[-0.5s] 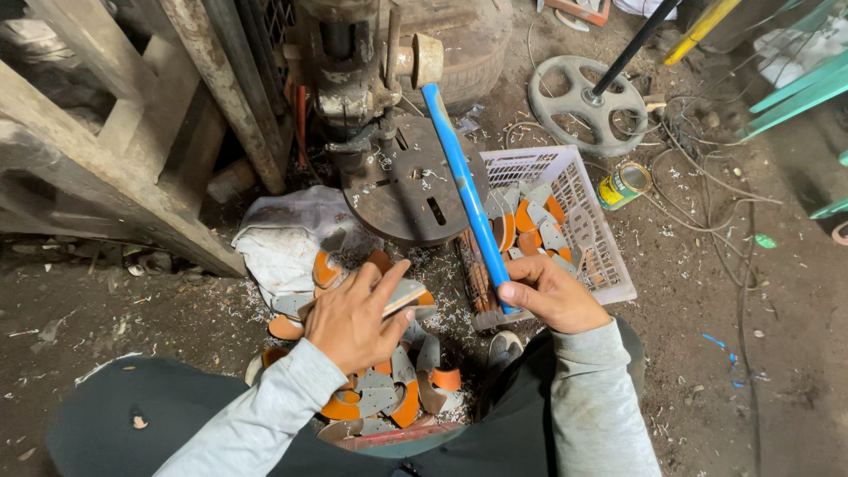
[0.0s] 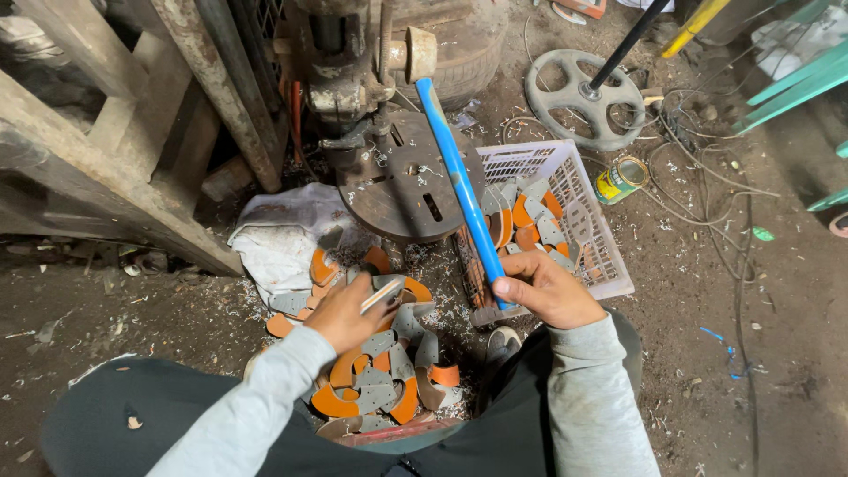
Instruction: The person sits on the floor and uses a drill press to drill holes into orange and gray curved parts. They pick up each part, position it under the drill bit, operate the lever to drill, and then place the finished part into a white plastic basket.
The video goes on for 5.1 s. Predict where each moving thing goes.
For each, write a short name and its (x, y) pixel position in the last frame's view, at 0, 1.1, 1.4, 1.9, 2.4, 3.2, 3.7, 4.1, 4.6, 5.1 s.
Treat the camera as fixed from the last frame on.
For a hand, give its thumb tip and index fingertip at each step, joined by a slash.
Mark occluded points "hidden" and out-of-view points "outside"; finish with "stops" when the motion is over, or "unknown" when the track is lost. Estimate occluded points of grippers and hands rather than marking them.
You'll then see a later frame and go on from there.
blue drill press lever: (462, 193) (460, 190) (464, 192) (463, 191) (466, 191) (451, 189) (452, 189) (446, 183) (443, 177) (464, 193)
orange and gray curved part: (382, 297) (376, 324) (392, 220) (285, 227) (344, 193) (348, 194) (348, 192) (350, 193) (347, 192) (343, 184)
left hand: (376, 315)/(365, 302) (370, 332)/(375, 323) (379, 246)/(371, 223) (281, 253)/(264, 230) (336, 219)/(331, 195) (335, 220)/(333, 196) (335, 220)/(334, 194) (336, 221)/(334, 197) (335, 220)/(333, 195) (325, 216)/(326, 192)
right hand: (497, 288)/(487, 292) (492, 291)/(485, 295) (497, 290)/(487, 291) (500, 287)/(489, 291) (504, 285)/(491, 292) (470, 283)/(463, 280) (477, 278)/(472, 283) (460, 275)/(469, 279) (455, 270)/(465, 276) (495, 287)/(491, 297)

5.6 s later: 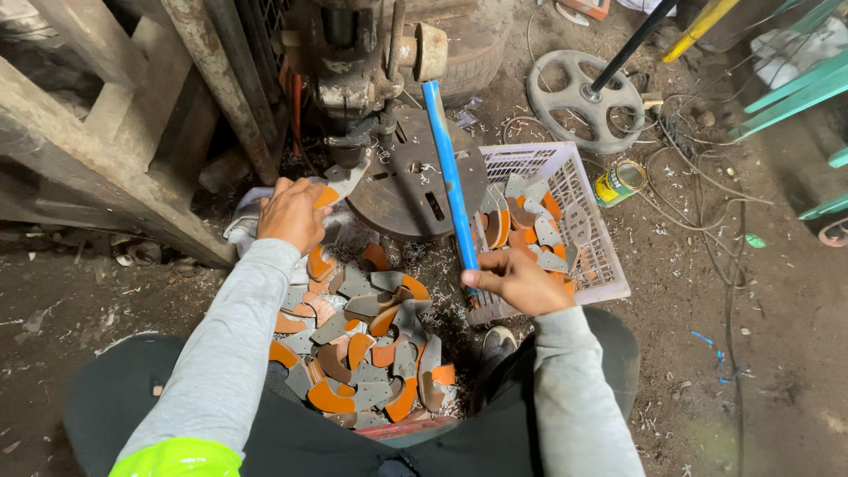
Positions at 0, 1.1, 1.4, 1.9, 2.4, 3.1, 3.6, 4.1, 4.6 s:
orange and gray curved part: (338, 187) (334, 188) (331, 193) (324, 199) (322, 202) (322, 201) (317, 201) (368, 236) (331, 200)
left hand: (320, 214)/(321, 188) (320, 215)/(318, 190) (318, 218)/(315, 194) (309, 230)/(307, 203) (310, 231)/(307, 205) (309, 233)/(307, 206) (311, 237)/(311, 214) (353, 241)/(367, 237) (323, 195)/(330, 200)
right hand: (467, 281)/(468, 278) (453, 271)/(471, 281) (496, 284)/(500, 295) (499, 285)/(493, 291) (460, 275)/(468, 280) (484, 282)/(484, 288) (496, 281)/(495, 290) (501, 284)/(495, 290) (494, 288)/(490, 295)

